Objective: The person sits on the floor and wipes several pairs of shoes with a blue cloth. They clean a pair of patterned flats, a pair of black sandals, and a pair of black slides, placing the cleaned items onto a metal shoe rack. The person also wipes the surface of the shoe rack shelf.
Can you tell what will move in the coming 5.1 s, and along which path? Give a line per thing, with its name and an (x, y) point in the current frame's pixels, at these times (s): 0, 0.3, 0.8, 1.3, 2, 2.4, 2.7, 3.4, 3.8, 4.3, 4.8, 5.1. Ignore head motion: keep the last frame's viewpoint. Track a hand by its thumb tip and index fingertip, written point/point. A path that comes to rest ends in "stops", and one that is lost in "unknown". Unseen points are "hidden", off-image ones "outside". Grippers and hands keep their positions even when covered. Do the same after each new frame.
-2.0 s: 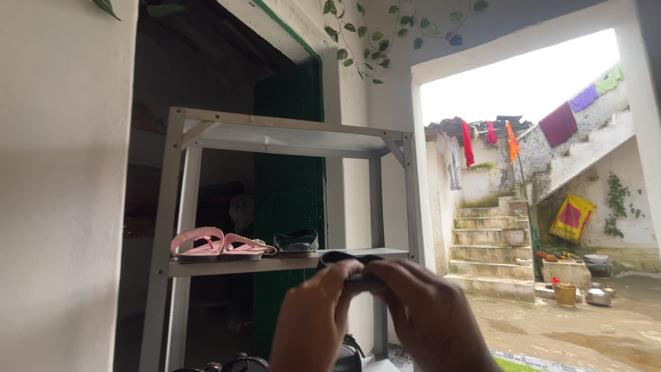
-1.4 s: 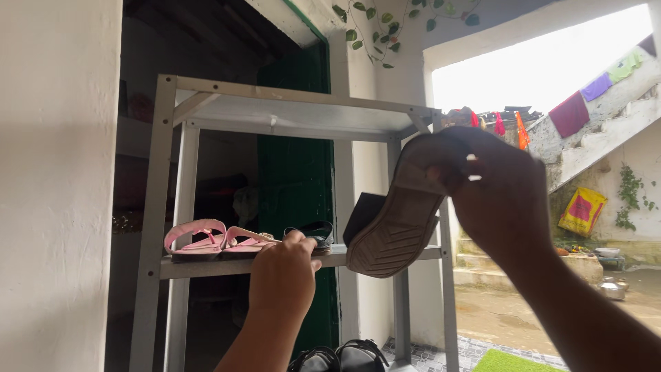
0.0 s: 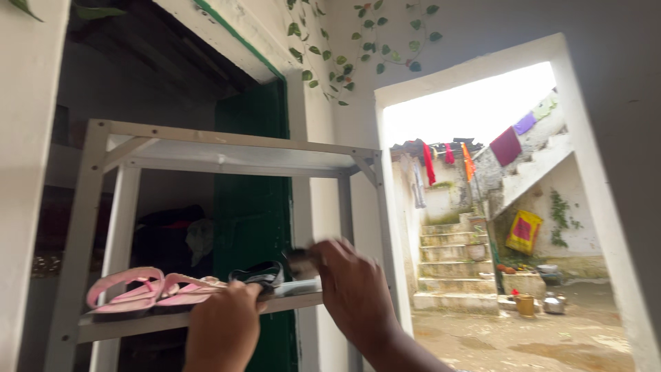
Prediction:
black strappy sandal with brown sole: (304, 263) (305, 277) (301, 279) (302, 278) (301, 280) (301, 280) (301, 280) hidden hidden hidden hidden hidden
left hand: (263, 301)/(253, 299) (261, 304)/(251, 302) (264, 303)/(253, 302) (266, 301)/(254, 292) (260, 333)/(258, 291) outside/(308, 325) outside outside outside outside outside outside
right hand: (319, 259)/(309, 255) (311, 293)/(307, 287) (300, 298)/(295, 289) (310, 294)/(302, 283) (321, 330)/(302, 276) outside/(360, 345) outside outside outside outside outside outside

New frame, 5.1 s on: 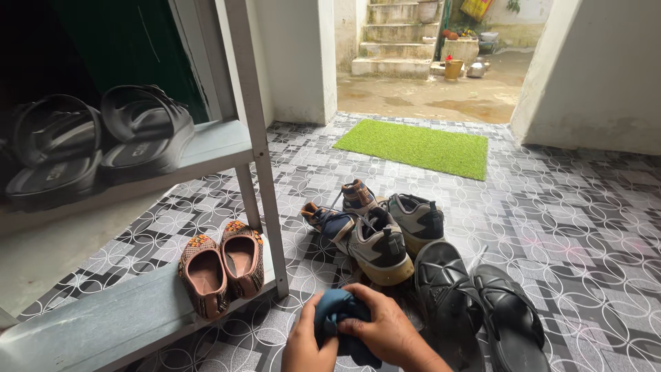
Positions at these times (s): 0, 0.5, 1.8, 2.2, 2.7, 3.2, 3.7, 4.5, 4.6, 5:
blue cloth: (341, 320) (299, 328) outside outside outside outside (318, 323) (517, 251) (524, 251) (515, 249)
black cross-strap slide: (448, 300) (448, 300) (448, 300) (448, 300) (448, 300) (448, 300) (448, 300) (456, 320) (456, 324) (406, 339)
left hand: (333, 331)/(320, 287) (284, 347)/(276, 317) outside/(299, 335) outside/(298, 366) outside/(294, 346) outside/(294, 357) (309, 325)/(321, 326) (455, 322)/(430, 308) (452, 316)/(430, 317) (385, 317)/(380, 311)
right hand: (341, 328)/(342, 293) (306, 349)/(304, 293) (317, 322)/(311, 341) (308, 341)/(304, 343) outside/(294, 338) outside/(288, 327) outside/(291, 288) (471, 258)/(484, 246) (474, 258)/(483, 250) (448, 254)/(451, 238)

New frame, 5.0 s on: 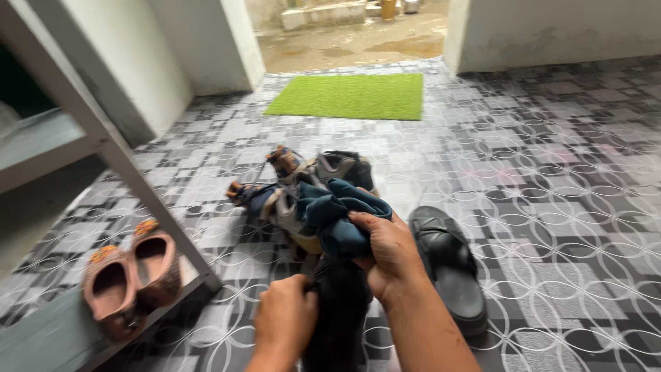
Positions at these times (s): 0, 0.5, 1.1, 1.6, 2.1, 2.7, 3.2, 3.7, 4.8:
blue cloth: (339, 217) (237, 319) (233, 288) (252, 274) (197, 365) (251, 270) (223, 339) (255, 328) (240, 340)
black cross-strap slide: (337, 308) (255, 352) (228, 364) (228, 360) (215, 346) outside outside (223, 369) (211, 365)
left hand: (309, 292)/(307, 286) outside outside/(183, 353) outside/(186, 352) outside/(195, 352) (166, 368)/(173, 350) outside/(235, 360) (241, 367)/(247, 357) (191, 352)/(225, 345)
right hand: (353, 214)/(359, 195) (249, 309)/(245, 282) (251, 294)/(234, 264) (275, 290)/(242, 278) (244, 357)/(202, 356) (286, 280)/(255, 253) (260, 351)/(231, 341) (278, 350)/(257, 342) (263, 362)/(234, 361)

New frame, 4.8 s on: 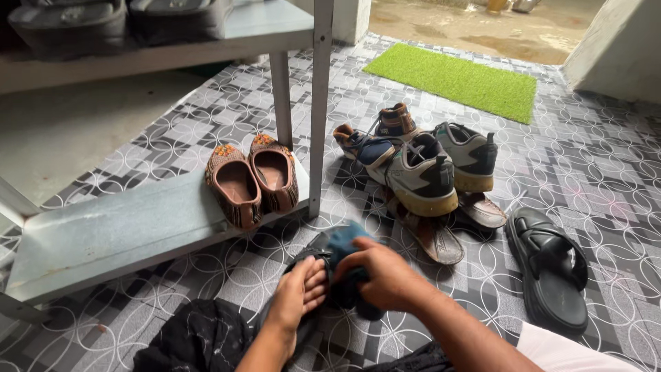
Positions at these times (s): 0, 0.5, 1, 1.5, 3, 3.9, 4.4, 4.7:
blue cloth: (353, 265) (350, 271) (345, 272) (376, 233) (365, 238) (371, 266) (351, 262) (317, 267)
black cross-strap slide: (313, 277) (319, 271) (310, 284) (325, 291) (299, 262) (303, 276) (311, 291) (305, 286)
left hand: (307, 259)/(327, 265) (311, 253)/(328, 263) (327, 271)/(330, 267) (337, 294)/(331, 277) (308, 246)/(333, 255) (263, 241)/(300, 260) (259, 248)/(303, 268) (241, 246)/(303, 249)
right hand: (372, 291)/(344, 280) (370, 292)/(351, 289) (367, 283)/(345, 281) (387, 242)/(373, 228) (391, 257)/(366, 237) (387, 280)/(362, 274) (375, 274)/(346, 251) (354, 291)/(320, 281)

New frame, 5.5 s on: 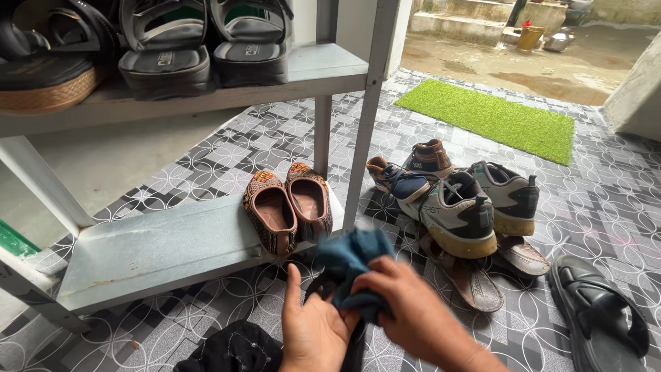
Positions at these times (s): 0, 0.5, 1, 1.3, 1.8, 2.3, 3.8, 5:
blue cloth: (354, 269) (358, 273) (433, 227) (351, 256) (399, 252) (413, 259) (398, 230) (456, 226)
black cross-strap slide: (333, 302) (337, 303) (345, 285) (324, 311) (321, 293) (328, 286) (340, 278) (343, 282)
left hand: (288, 268)/(343, 265) (291, 268)/(350, 269) (315, 258)/(350, 266) (340, 272)/(376, 279) (332, 266)/(354, 277) (313, 254)/(342, 273) (310, 256)/(348, 262) (292, 260)/(340, 254)
right hand: (385, 308)/(358, 287) (388, 311)/(367, 296) (444, 259)/(427, 235) (392, 296)/(371, 267) (428, 288)/(403, 255) (435, 284)/(417, 261) (416, 272)/(394, 244) (469, 253)/(445, 235)

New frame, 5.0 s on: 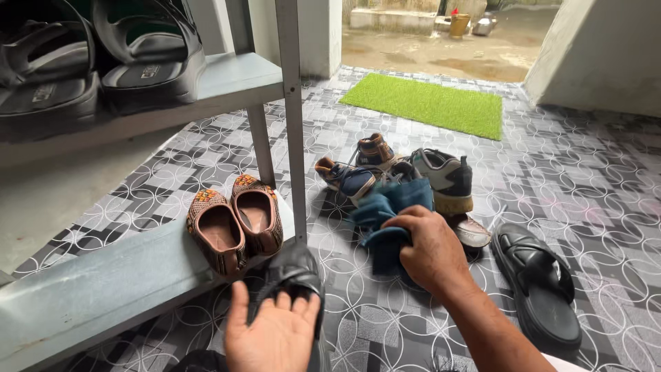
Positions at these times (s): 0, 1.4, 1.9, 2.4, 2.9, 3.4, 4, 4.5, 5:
blue cloth: (393, 220) (423, 265) (361, 290) (352, 315) (418, 309) (373, 314) (405, 287) (407, 292) (425, 202)
black cross-strap slide: (292, 295) (338, 291) (325, 295) (323, 305) (341, 309) (330, 306) (339, 309) (347, 310) (330, 293)
left hand: (234, 284)/(288, 266) (302, 315)/(272, 278) (293, 320)/(261, 287) (288, 319)/(267, 286) (287, 319)/(279, 292) (312, 320)/(297, 281) (308, 326)/(281, 289) (300, 302)/(288, 287) (314, 310)/(279, 288)
right hand: (407, 244)/(384, 230) (441, 265)/(411, 257) (366, 295)/(334, 282) (358, 307)/(329, 297) (426, 285)/(420, 284) (388, 307)/(359, 297) (435, 278)/(430, 265) (439, 279)/(420, 260) (453, 217)/(452, 165)

